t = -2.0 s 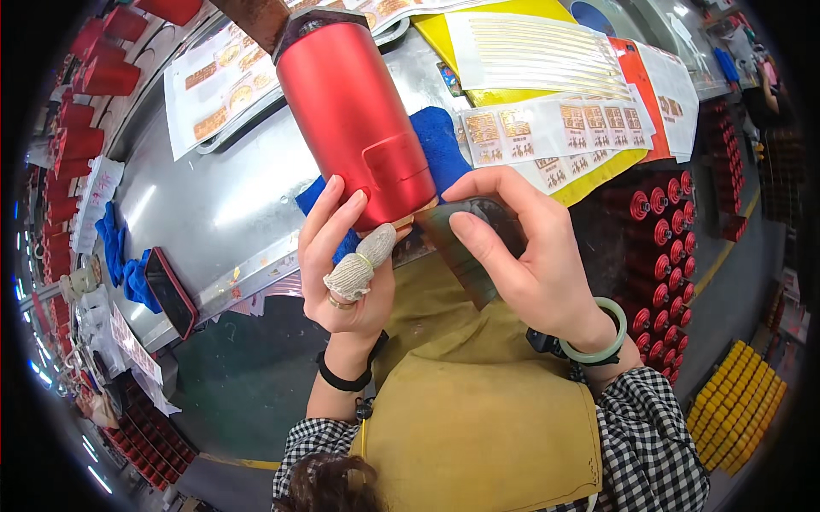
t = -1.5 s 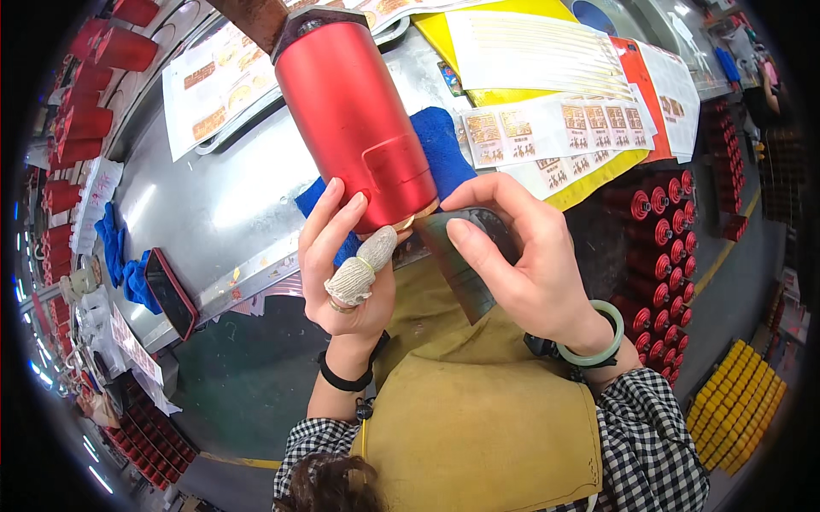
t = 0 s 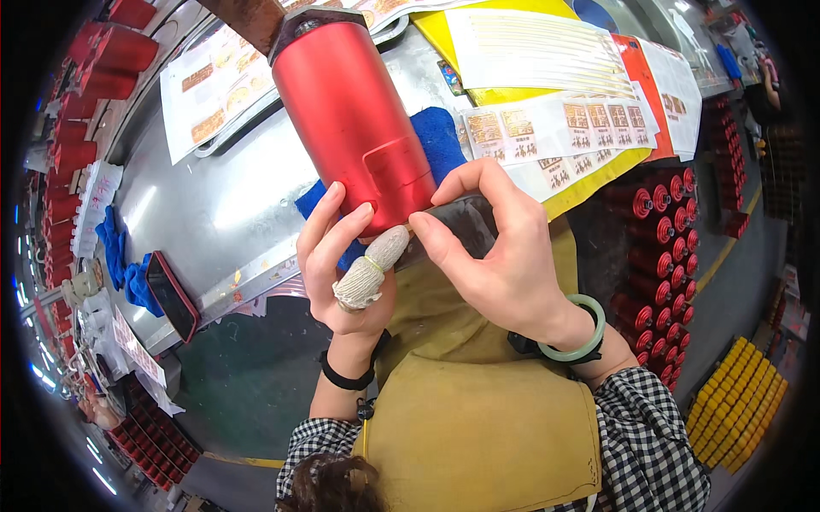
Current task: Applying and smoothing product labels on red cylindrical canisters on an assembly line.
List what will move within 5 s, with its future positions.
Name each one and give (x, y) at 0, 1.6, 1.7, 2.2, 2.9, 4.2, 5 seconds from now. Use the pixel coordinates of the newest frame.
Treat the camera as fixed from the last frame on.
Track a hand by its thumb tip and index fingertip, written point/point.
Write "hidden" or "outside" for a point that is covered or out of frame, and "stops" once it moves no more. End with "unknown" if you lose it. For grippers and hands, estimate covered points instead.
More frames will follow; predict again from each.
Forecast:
red cylindrical canister: (352, 124) (352, 124) (353, 125) (353, 125) (355, 125) (342, 102) (348, 115)
dark flat scraper card: (461, 228) (476, 220) (476, 220) (493, 215) (437, 216) (443, 197) (441, 198)
left hand: (392, 224)/(376, 215) (392, 225)/(358, 208) (392, 225)/(361, 209) (400, 225)/(381, 205) (407, 219)/(368, 183) (400, 201)/(382, 145) (389, 205)/(327, 147)
right hand: (420, 217)/(445, 201) (437, 211)/(452, 203) (438, 208)/(453, 203) (458, 205)/(466, 195) (475, 243)/(453, 221) (471, 228)/(455, 224) (471, 219)/(454, 221)

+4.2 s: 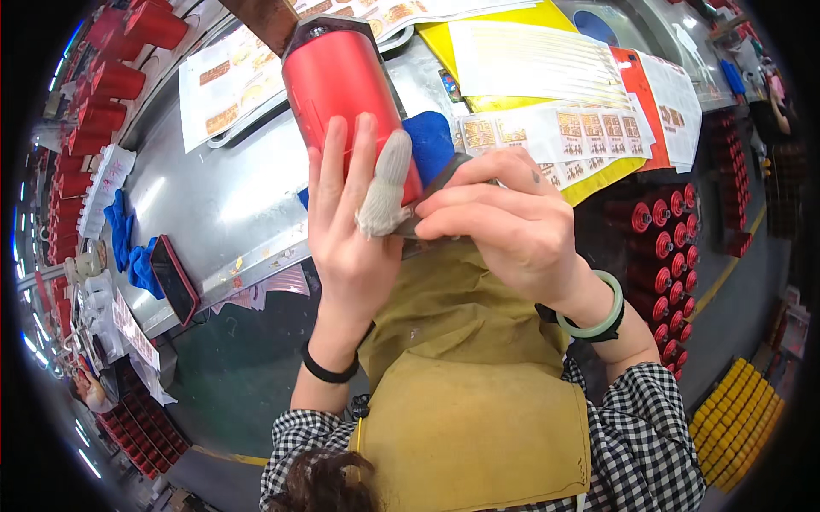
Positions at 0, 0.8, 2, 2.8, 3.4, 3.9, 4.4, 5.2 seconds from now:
red cylindrical canister: (346, 102) (352, 115) (350, 127) (350, 124) (354, 121) (357, 123) (351, 134) (349, 137)
dark flat scraper card: (433, 192) (431, 193) (428, 204) (418, 206) (494, 156) hidden hidden hidden
small blue plastic bowl: (594, 26) (594, 26) (594, 26) (594, 26) (594, 26) (594, 26) (594, 26) (569, 4)
left hand: (395, 198)/(379, 142) (385, 201)/(329, 141) (383, 207)/(323, 154) (372, 210)/(310, 166) (424, 215)/(320, 142) (431, 218)/(349, 147) (426, 237)/(343, 171) (431, 242)/(341, 181)
right hand: (459, 223)/(442, 216) (459, 215)/(442, 214) (460, 212)/(441, 208) (459, 217)/(439, 212) (503, 168)/(484, 148) (579, 38)/(567, 22) (601, 26)/(601, 21) (582, 13)/(594, 4)

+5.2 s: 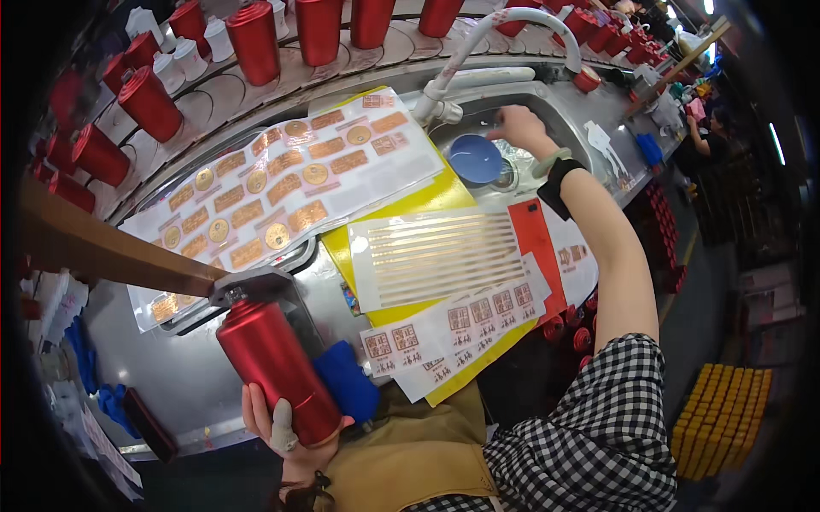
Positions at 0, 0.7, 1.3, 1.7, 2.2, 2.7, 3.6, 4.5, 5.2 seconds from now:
dark flat scraper card: hidden hidden hidden hidden hidden hidden (330, 437) (362, 377) (372, 369)
gold label decal with round emblem: (359, 134) (359, 134) (359, 134) (381, 139) (416, 134) (341, 304) (270, 454) (295, 416) (299, 415)
small blue plastic bowl: (474, 159) (515, 147) (541, 140) stops
left hand: (354, 422)/(279, 399) (352, 417)/(281, 396) (354, 413)/(282, 394) (354, 408)/(286, 387) (354, 410)/(255, 386) (333, 408)/(234, 386) (307, 425)/(225, 392) (249, 398)/(249, 361) (269, 400)/(256, 362)
right hand: (493, 142)/(506, 127) (488, 182)/(489, 171) (425, 131)/(412, 128) (421, 159)/(421, 153) (443, 119)/(457, 119) (424, 185)/(406, 170) (290, 437)/(266, 438) (328, 393)/(338, 377) (339, 386)/(350, 375)

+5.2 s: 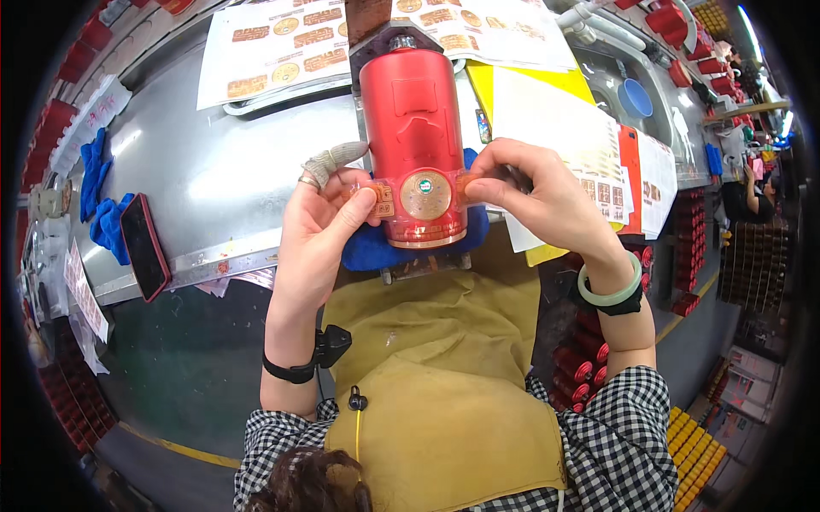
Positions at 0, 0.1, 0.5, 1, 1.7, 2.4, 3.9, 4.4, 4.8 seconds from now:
dark flat scraper card: (512, 178) (512, 178) (513, 180) (512, 180) (515, 180) (514, 177) (490, 218) (488, 196) (496, 209)
gold label decal with round emblem: (425, 195) (425, 195) (427, 195) (428, 197) (430, 196) (430, 194) (433, 195) (443, 190) (429, 188)
left hand: (365, 189)/(360, 146) (363, 191)/(362, 151) (372, 199)/(361, 157) (374, 196)/(362, 154) (376, 196)/(364, 153) (377, 195)/(362, 160) (345, 184)/(329, 143) (366, 217)/(346, 161) (454, 273)/(356, 172)
right hand: (468, 189)/(474, 187) (468, 190)/(475, 185) (466, 188)/(471, 186) (465, 185)/(470, 186) (467, 187)/(472, 187) (470, 183)/(471, 185) (443, 237)/(470, 129) (443, 241)/(465, 138) (436, 240)/(466, 123)

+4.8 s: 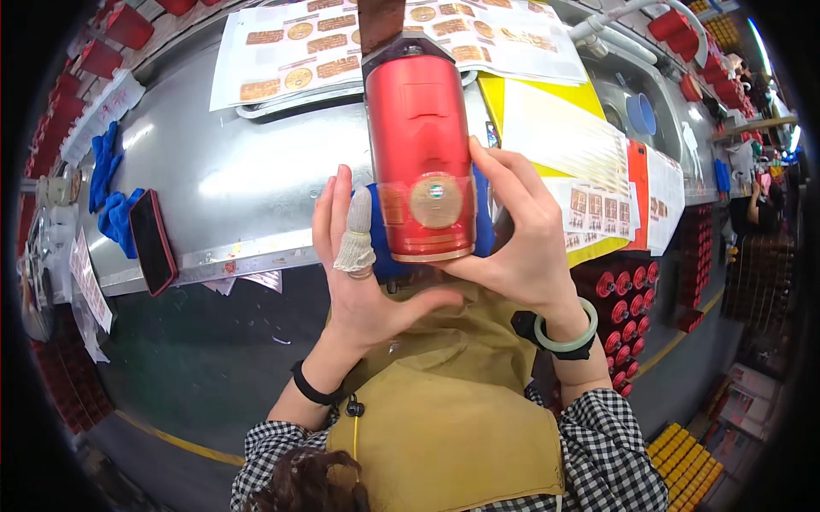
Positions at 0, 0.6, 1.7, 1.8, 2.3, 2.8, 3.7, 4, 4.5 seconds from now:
dark flat scraper card: (501, 224) (515, 200) (501, 205) (502, 204) (509, 203) (508, 203) (536, 138) (512, 213) (492, 223)
gold label decal with round emblem: (436, 201) (422, 206) (428, 208) (428, 208) (415, 208) (416, 208) (412, 206) (417, 207) (425, 205)
left hand: (457, 284)/(364, 183) (426, 249)/(357, 157) (414, 203)/(364, 134) (401, 196)/(368, 136) (401, 205)/(372, 137) (429, 234)/(373, 132) (421, 251)/(366, 148) (415, 245)/(364, 135) (374, 201)/(378, 143)
right hand: (440, 251)/(474, 138) (470, 196)/(474, 149) (448, 207)/(462, 154) (480, 186)/(491, 141) (515, 193)/(498, 165) (504, 185)/(501, 162) (544, 116)/(531, 88) (509, 187)/(504, 164) (492, 214)/(495, 198)

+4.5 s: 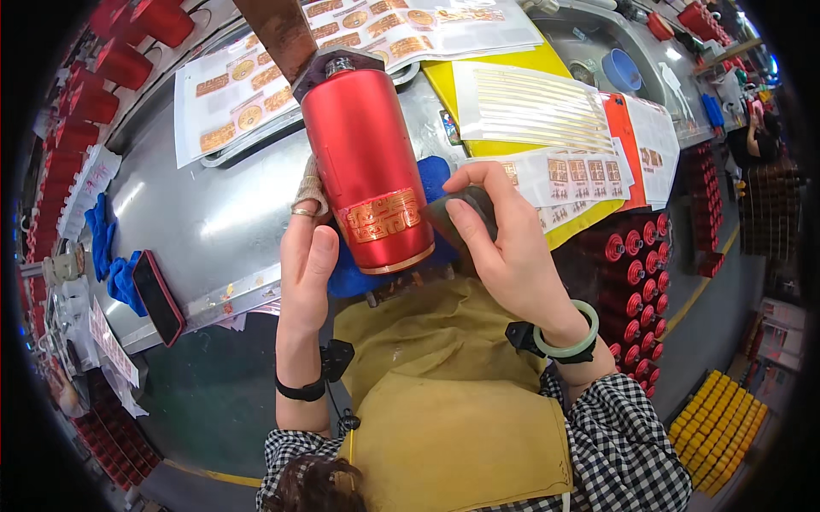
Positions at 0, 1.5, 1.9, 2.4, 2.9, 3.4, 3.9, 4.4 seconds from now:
dark flat scraper card: (456, 218) (474, 206) stops
left hand: (320, 226)/(329, 163) (361, 226)/(319, 160) unknown
right hand: (455, 208)/(455, 192) (432, 204)/(460, 184) stops

